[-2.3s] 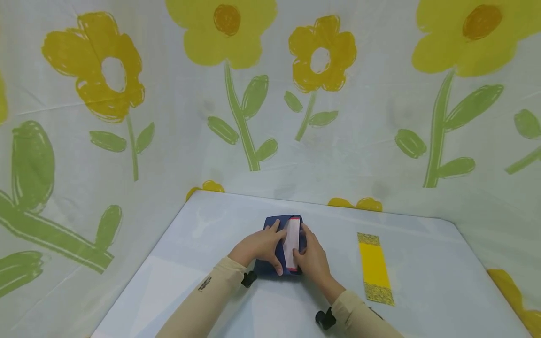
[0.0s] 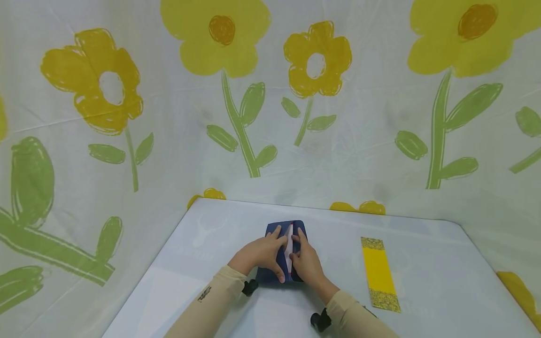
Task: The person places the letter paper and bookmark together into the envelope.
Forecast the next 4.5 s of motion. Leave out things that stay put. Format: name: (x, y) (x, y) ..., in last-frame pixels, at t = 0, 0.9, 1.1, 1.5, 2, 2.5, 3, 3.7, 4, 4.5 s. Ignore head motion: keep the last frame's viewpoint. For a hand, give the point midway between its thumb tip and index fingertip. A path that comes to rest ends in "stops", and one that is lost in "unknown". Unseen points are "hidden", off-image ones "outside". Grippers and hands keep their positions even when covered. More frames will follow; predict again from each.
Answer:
right hand: (294, 243) (294, 242) (295, 242) (298, 243) (303, 243) (307, 243) (312, 244) (321, 245) (323, 245) (328, 245)

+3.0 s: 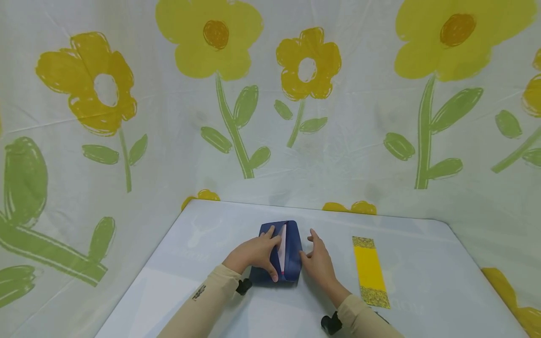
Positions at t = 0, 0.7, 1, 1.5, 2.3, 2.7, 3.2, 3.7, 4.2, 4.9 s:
right hand: (305, 243) (314, 244) (316, 244) (320, 244) (328, 246) (335, 244) (339, 245) (349, 248) (359, 251) (367, 254)

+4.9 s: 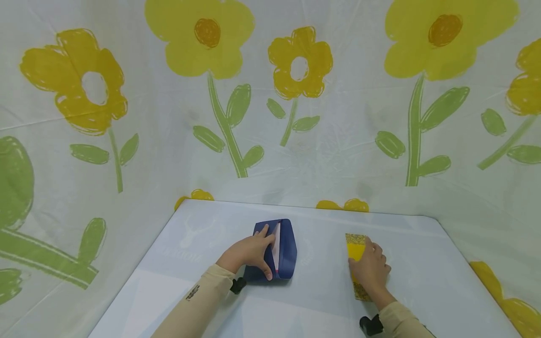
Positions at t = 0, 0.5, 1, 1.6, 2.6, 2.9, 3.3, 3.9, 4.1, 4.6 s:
yellow bookmark with patterned ends: (361, 267) (360, 267) (357, 265) (356, 265) (353, 263) (352, 262) (346, 261) (341, 261) (339, 261) (335, 260)
right hand: (359, 251) (358, 252) (356, 253) (360, 253) (359, 250) (357, 249) (352, 248) (346, 247) (344, 247) (340, 246)

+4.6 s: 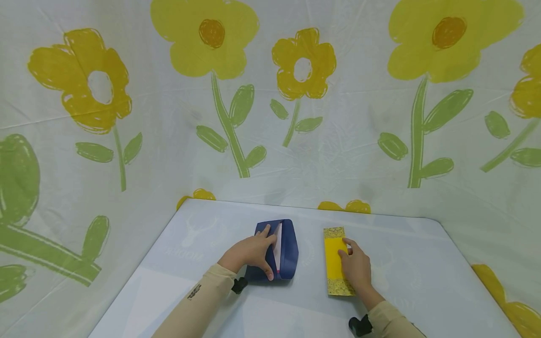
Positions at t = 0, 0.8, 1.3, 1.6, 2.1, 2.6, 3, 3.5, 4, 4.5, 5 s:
yellow bookmark with patterned ends: (337, 261) (332, 258) (328, 257) (325, 256) (322, 255) (317, 253) (313, 251) (308, 247) (303, 245) (301, 244) (298, 245)
right hand: (342, 247) (336, 245) (332, 243) (329, 242) (326, 241) (322, 239) (318, 238) (312, 234) (309, 232) (306, 232) (304, 234)

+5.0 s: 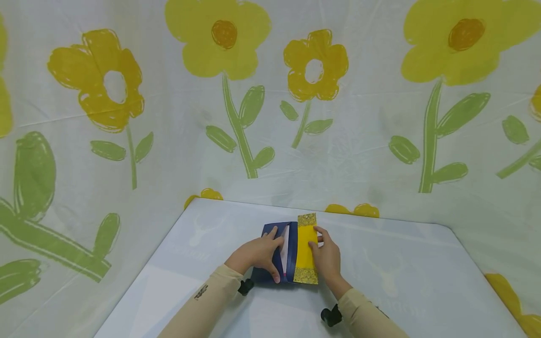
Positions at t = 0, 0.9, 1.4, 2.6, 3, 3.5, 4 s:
yellow bookmark with patterned ends: (306, 248) (302, 252) (301, 252) (297, 251) stops

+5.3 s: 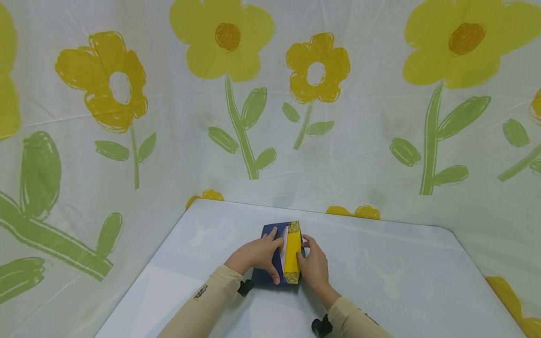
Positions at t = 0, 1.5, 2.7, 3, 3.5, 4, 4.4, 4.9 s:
right hand: (299, 245) (295, 245) (294, 247) (292, 247) (289, 248) (290, 250) (291, 252) (287, 251)

